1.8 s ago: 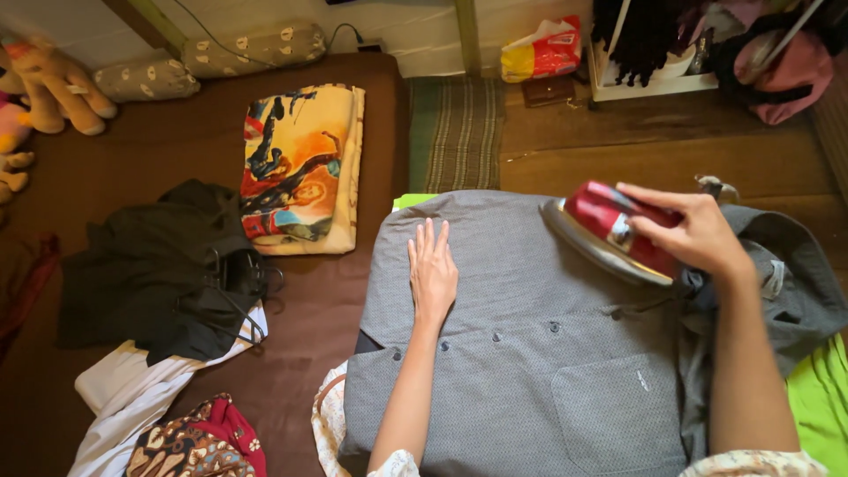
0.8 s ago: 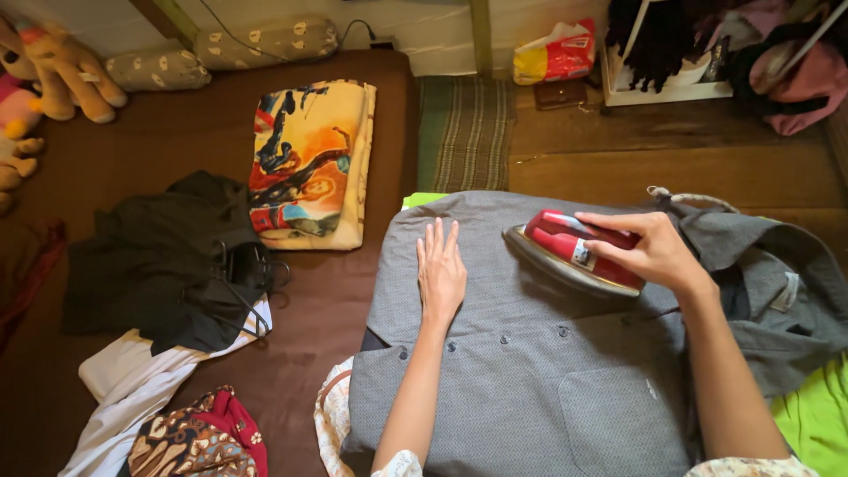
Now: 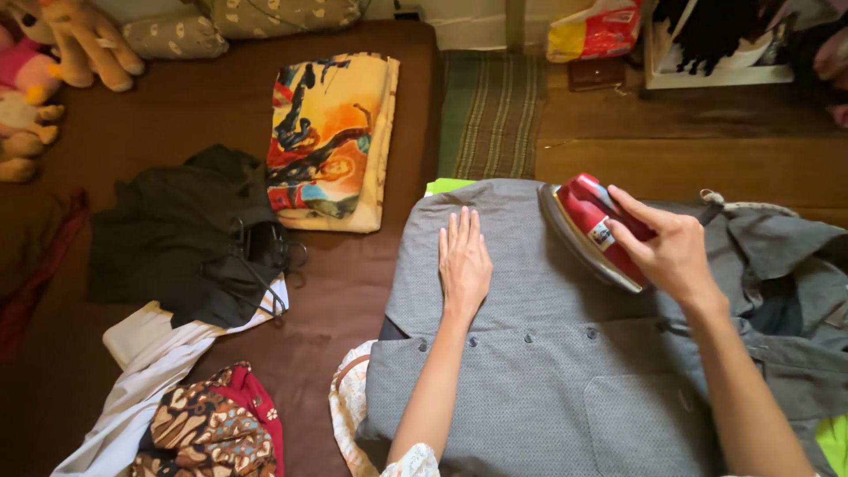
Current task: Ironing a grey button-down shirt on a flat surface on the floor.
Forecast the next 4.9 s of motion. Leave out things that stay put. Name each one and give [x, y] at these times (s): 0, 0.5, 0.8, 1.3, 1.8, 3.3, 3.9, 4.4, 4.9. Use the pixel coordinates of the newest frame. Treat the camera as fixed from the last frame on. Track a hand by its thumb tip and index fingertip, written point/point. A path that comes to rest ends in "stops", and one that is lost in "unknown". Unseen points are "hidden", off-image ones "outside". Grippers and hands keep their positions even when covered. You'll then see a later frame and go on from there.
red clothes iron: [595, 235] [592, 237] [589, 264] [595, 263] [606, 264] [632, 250] [612, 246] [587, 240] [583, 245]
right hand: [613, 225]/[617, 188] [608, 225]/[611, 189] [609, 263]/[597, 227] [621, 265]/[604, 226] [619, 261]/[610, 220] [649, 231]/[637, 200] [609, 227]/[601, 199] [581, 211]/[581, 186] [578, 218]/[575, 193]

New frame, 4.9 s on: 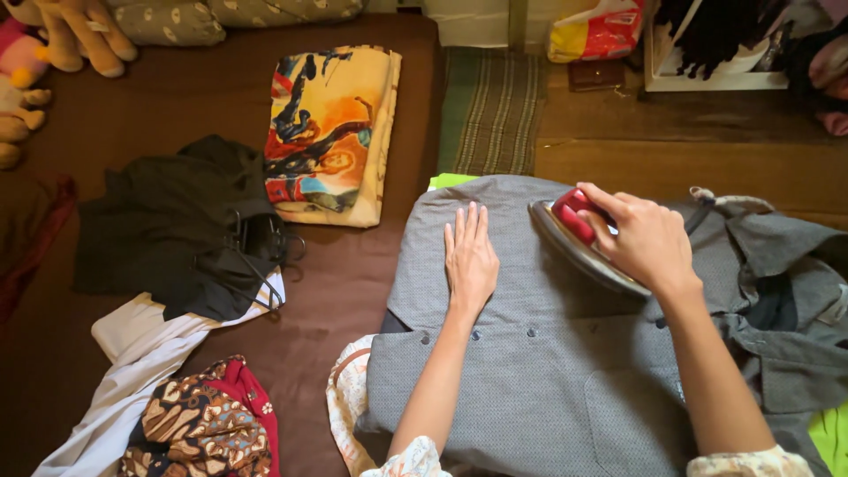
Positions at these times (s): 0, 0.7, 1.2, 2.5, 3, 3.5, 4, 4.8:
red clothes iron: [587, 242] [568, 231] [558, 231] [554, 233] [563, 242] [586, 250] [614, 246] [632, 234]
left hand: [485, 238]/[480, 207] [479, 232]/[465, 204] [469, 229]/[455, 205] [466, 236]/[464, 203] [470, 229]/[464, 205] [479, 229]/[463, 207] stops
right hand: [583, 216]/[579, 191] [559, 202]/[559, 178] [546, 207]/[543, 183] [542, 212]/[535, 188] [552, 222]/[545, 199] [577, 226]/[572, 202] [605, 225]/[600, 199] [650, 220]/[638, 188]

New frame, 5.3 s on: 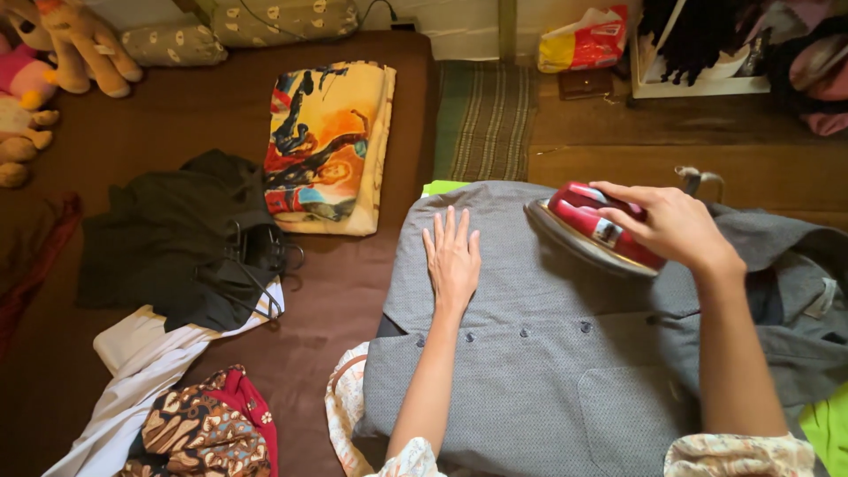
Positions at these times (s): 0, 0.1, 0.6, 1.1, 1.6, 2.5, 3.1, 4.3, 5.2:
red clothes iron: [596, 231] [592, 234] [563, 228] [560, 237] [558, 245] [563, 250] [571, 249] [592, 244] [607, 244]
right hand: [607, 217]/[599, 187] [601, 217]/[596, 187] [570, 213]/[568, 183] [564, 223]/[558, 197] [562, 233]/[553, 205] [571, 230]/[560, 202] [579, 230]/[571, 200] [600, 233]/[587, 204] [617, 229]/[605, 200]

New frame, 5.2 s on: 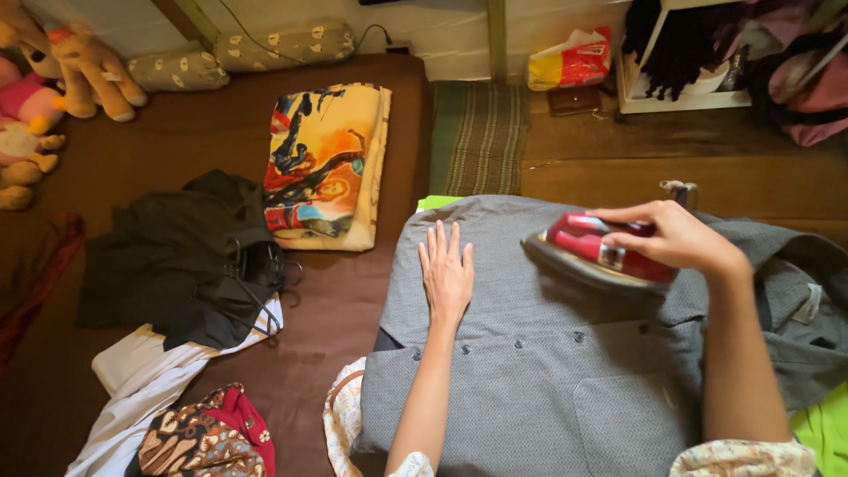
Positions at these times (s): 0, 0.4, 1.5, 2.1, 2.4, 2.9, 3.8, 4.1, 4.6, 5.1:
red clothes iron: [599, 253] [586, 241] [564, 247] [547, 241] [555, 266] [552, 258] [588, 243] [610, 254] [621, 254] [634, 261]
left hand: [470, 246]/[453, 222] [470, 246]/[453, 222] [455, 252]/[448, 225] [451, 255]/[444, 226] [447, 256]/[427, 222] [458, 262]/[450, 227] [468, 249]/[452, 224] stops
right hand: [608, 238]/[595, 210] [593, 227]/[588, 198] [569, 239]/[562, 211] [560, 231]/[549, 192] [567, 251]/[548, 218] [563, 247]/[545, 209] [622, 240]/[574, 202] [639, 248]/[598, 208] [652, 245]/[602, 204] [635, 247]/[616, 212]

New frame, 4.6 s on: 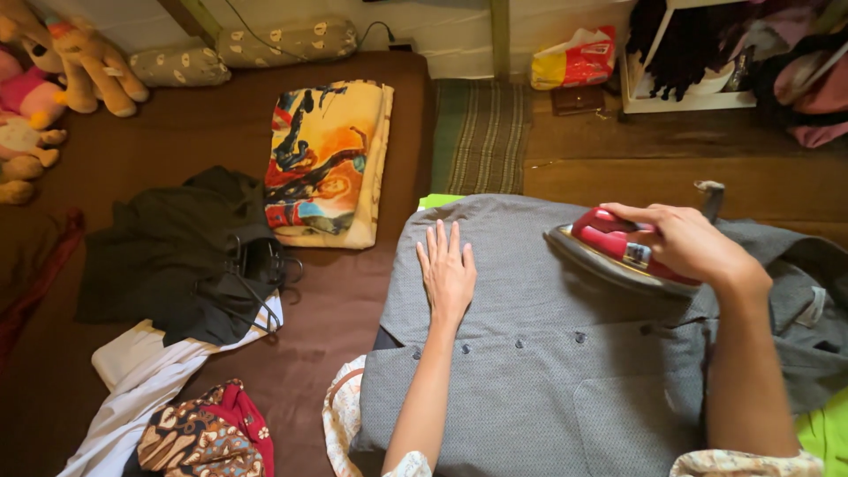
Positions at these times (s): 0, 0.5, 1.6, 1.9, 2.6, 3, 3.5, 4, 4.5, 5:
red clothes iron: [623, 253] [636, 260] [602, 238] [627, 222] [631, 210] [613, 222] [591, 237] [570, 256] [562, 255] [562, 261]
left hand: [467, 245]/[452, 221] [467, 245]/[452, 221] [469, 247]/[453, 223] [469, 247]/[454, 223] [466, 245]/[450, 221] [467, 244]/[451, 220] [466, 245]/[451, 221] [453, 243]/[445, 219] [449, 250]/[436, 219] [449, 255]/[440, 224]
right hand: [654, 244]/[605, 203] [637, 246]/[618, 211] [612, 223]/[600, 187] [639, 206]/[635, 169] [637, 189]/[645, 156] [619, 208]/[621, 176] [592, 228]/[584, 194] [584, 251]/[559, 214] [573, 247]/[553, 213] [571, 252]/[554, 219]

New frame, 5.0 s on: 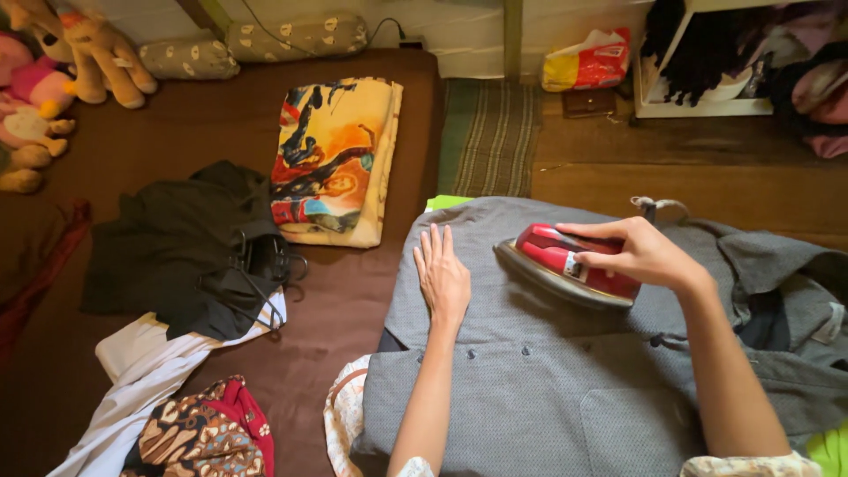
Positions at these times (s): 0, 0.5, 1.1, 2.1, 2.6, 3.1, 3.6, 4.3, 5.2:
red clothes iron: [567, 266] [574, 262] [614, 253] [627, 269] [601, 270] [585, 272] [566, 262] [556, 272] [599, 250]
left hand: [453, 258]/[445, 226] [469, 251]/[453, 227] stops
right hand: [577, 258]/[560, 223] [583, 254]/[566, 218] [623, 255]/[607, 216] [636, 263]/[618, 235] [610, 263]/[589, 235] [591, 258]/[570, 229] [573, 246]/[560, 216] [559, 260]/[545, 231] [608, 230]/[610, 201]

